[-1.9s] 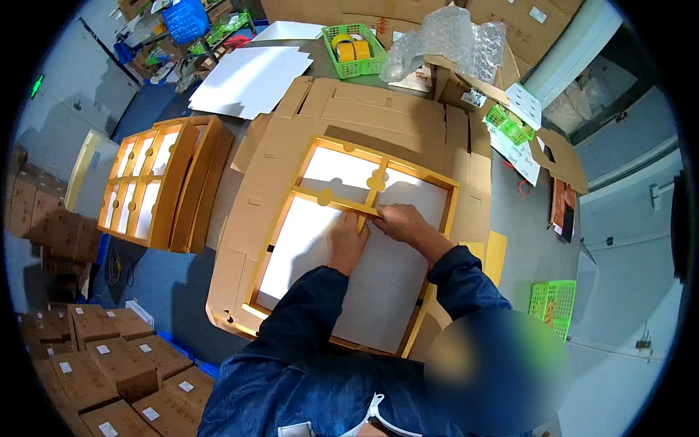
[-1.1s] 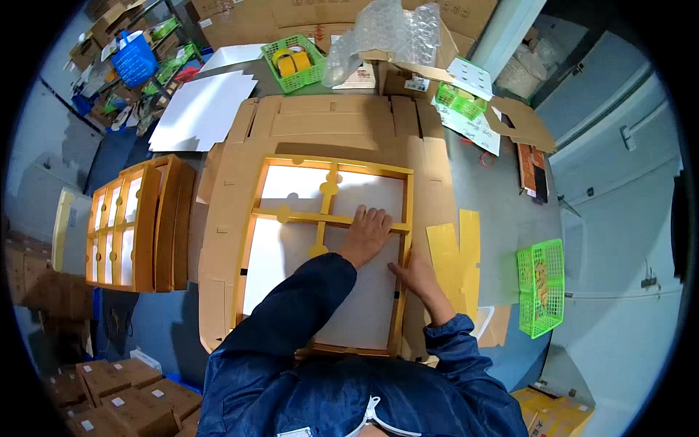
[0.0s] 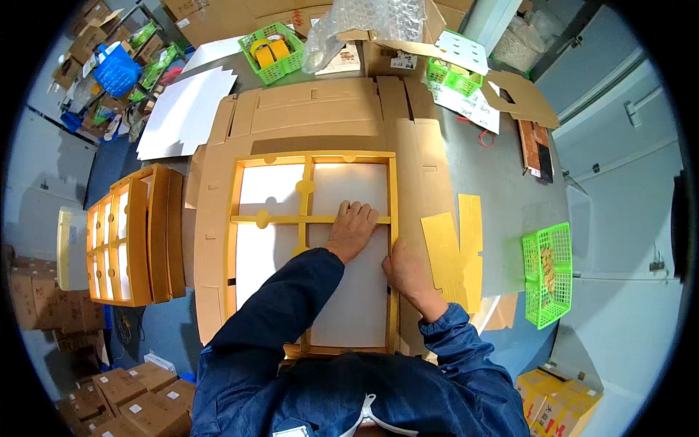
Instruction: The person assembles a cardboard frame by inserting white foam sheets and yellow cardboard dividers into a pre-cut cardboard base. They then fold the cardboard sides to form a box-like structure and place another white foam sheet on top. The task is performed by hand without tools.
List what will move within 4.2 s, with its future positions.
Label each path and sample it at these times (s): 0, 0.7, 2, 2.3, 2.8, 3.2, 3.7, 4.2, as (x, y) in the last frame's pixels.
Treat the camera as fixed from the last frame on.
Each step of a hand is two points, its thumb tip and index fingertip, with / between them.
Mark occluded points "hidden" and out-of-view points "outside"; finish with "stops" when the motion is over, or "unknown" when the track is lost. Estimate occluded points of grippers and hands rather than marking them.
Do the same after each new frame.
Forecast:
yellow cardboard tray with white lining: (310, 251) (309, 243) (309, 243) (309, 243) (309, 243) (309, 243) (309, 243) (322, 234)
yellow cardboard divider strip: (446, 263) (451, 275) (372, 400) (347, 396) (317, 369) (329, 390) (329, 393) (264, 306)
left hand: (370, 221)/(370, 219) (361, 305)/(363, 292) (347, 325)/(354, 311) (297, 307)/(309, 291) (240, 289)/(251, 272) (266, 339)/(253, 308) (307, 349)/(301, 338) (248, 293)/(227, 273)
right hand: (393, 257)/(401, 247) (443, 293)/(470, 272) (374, 351)/(383, 312) (372, 352)/(384, 314) (379, 341)/(387, 319) (417, 324)/(420, 310) (325, 359)/(321, 339) (273, 275)/(275, 272)

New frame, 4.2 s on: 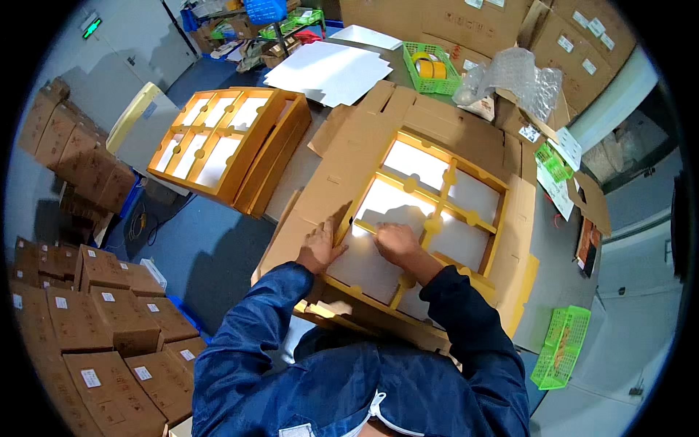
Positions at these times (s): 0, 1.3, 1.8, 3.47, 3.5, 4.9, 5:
yellow cardboard divider strip: (439, 202) (439, 202) (439, 202) (439, 202) (439, 202) (426, 206) (421, 205)
yellow cardboard divider strip: (413, 247) (416, 246) (414, 243) (415, 255) (416, 255) (432, 267) (432, 264)
left hand: (343, 245)/(333, 219) (414, 253)/(410, 243) (414, 256)/(408, 249) (451, 278)/(449, 271) (449, 279)/(448, 272) (360, 310)/(352, 300) (364, 311)/(354, 300)
right hand: (379, 240)/(382, 238) (424, 256)/(431, 255) (424, 255)/(432, 261) (452, 303)/(461, 298) (452, 303)/(461, 298) (432, 272)/(439, 255) (447, 279)/(454, 263)

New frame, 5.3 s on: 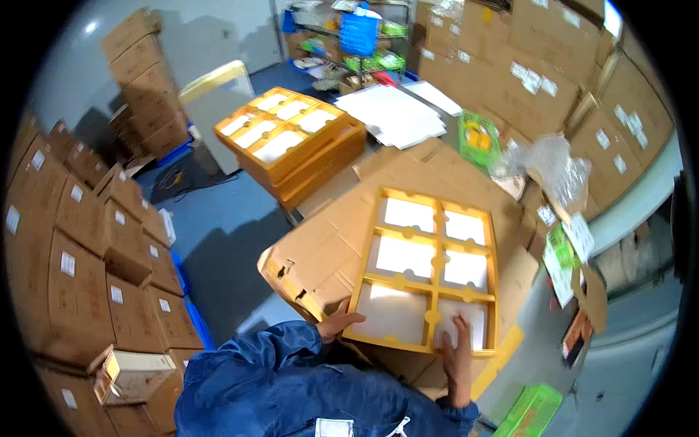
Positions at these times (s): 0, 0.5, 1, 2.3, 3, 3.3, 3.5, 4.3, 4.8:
yellow cardboard tray with white lining: (430, 267) (332, 108) (270, 112) (287, 104) stops
yellow cardboard divider strip: (437, 239) (316, 68) (283, 106) (285, 99) stops
yellow cardboard divider strip: (433, 288) (338, 110) (249, 122) (247, 116) hidden hidden hidden hidden hidden
brown and yellow cardboard tray blank: (399, 257) (399, 257) (399, 257) (399, 257) (423, 275) (420, 269) (417, 264) (423, 270) (425, 273)
left hand: (363, 315)/(363, 300) (263, 186)/(273, 183) (271, 147)/(256, 155) (237, 152)/(249, 150) (306, 232)/(306, 218) (334, 217)/(326, 206) (330, 212)/(320, 204) (375, 218)/(378, 224) (391, 256)/(390, 228)
right hand: (449, 335)/(455, 320) (506, 327)/(510, 317) (470, 316)/(474, 306) (354, 112)/(357, 113) (497, 352)/(503, 361) (490, 344)/(489, 349) (489, 348)/(500, 351) (475, 309)/(480, 311) (451, 291)/(474, 304)

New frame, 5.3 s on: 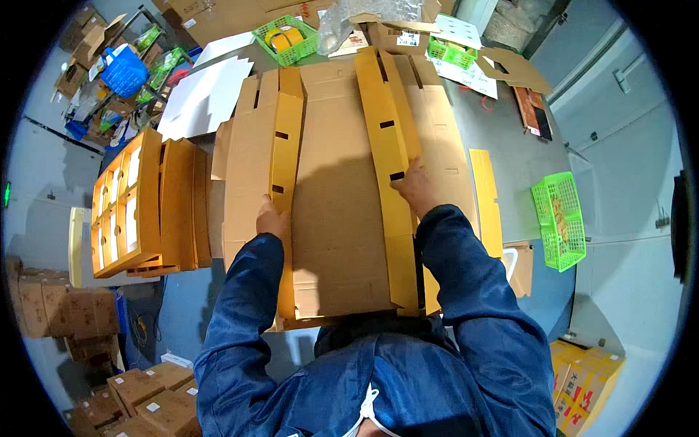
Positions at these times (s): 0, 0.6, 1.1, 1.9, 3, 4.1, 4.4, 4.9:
brown and yellow cardboard tray blank: (336, 186) (353, 183) (354, 184) (356, 178) (352, 179) (352, 177) (352, 181) (355, 184)
left hand: (284, 212)/(269, 200) (284, 213)/(271, 201) (292, 228)/(296, 216) (315, 269)/(312, 262) (351, 265)/(340, 259) (357, 261)/(355, 245) (371, 256)/(373, 246) (368, 256)/(373, 252)
right hand: (393, 185)/(417, 159) (427, 163)/(433, 160) (427, 194)/(414, 176) (414, 241)/(416, 236) (384, 257)/(387, 250) (391, 263)/(390, 257) (393, 277)/(381, 261) (409, 308)/(399, 293)

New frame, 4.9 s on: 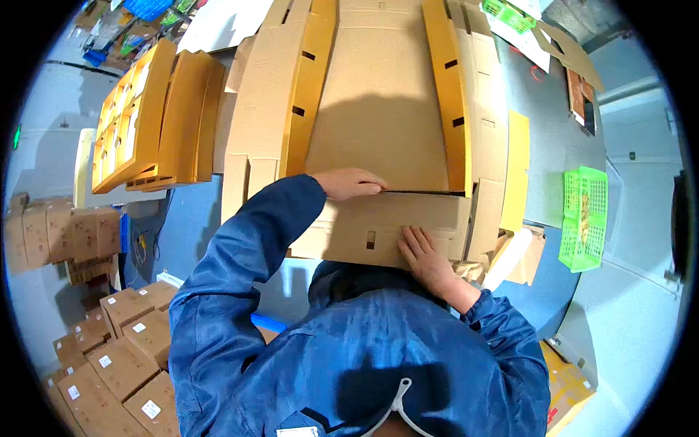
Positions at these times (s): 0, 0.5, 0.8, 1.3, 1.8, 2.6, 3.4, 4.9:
brown and yellow cardboard tray blank: (379, 111) (376, 103) (377, 103) (374, 100) (363, 104) (347, 123) (348, 133) (348, 138)
left hand: (378, 190)/(385, 188) (379, 192)/(386, 189) (381, 194)/(386, 187) (359, 185)/(365, 177) (358, 191)/(360, 184) (360, 224)/(368, 217) (338, 275)/(341, 263) (313, 270)/(319, 247)
right hand: (412, 259)/(404, 240) (411, 258)/(403, 238) (411, 256)/(405, 239) (413, 262)/(405, 244) (413, 260)/(400, 241) (421, 209)/(423, 205) (445, 253)/(438, 242) (441, 232)/(433, 218)

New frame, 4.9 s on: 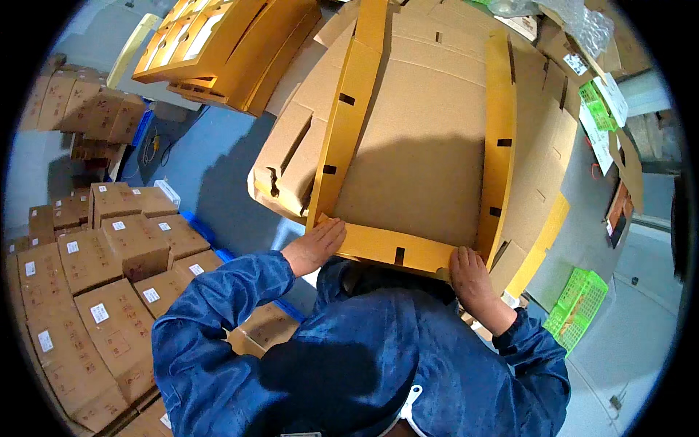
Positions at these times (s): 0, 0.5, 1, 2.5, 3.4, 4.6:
brown and yellow cardboard tray blank: (418, 145) (417, 148) (415, 149) (458, 108) (492, 167) (478, 141)
left hand: (328, 251)/(343, 232) (338, 247)/(338, 244) (325, 241)/(329, 234) (317, 224)/(323, 211) (390, 228)/(393, 224) (415, 192)/(419, 183)
right hand: (458, 270)/(457, 254) (455, 273)/(456, 269) (451, 271)/(452, 265) (449, 179)/(435, 163) (411, 261)/(400, 244) (475, 207)/(480, 201)

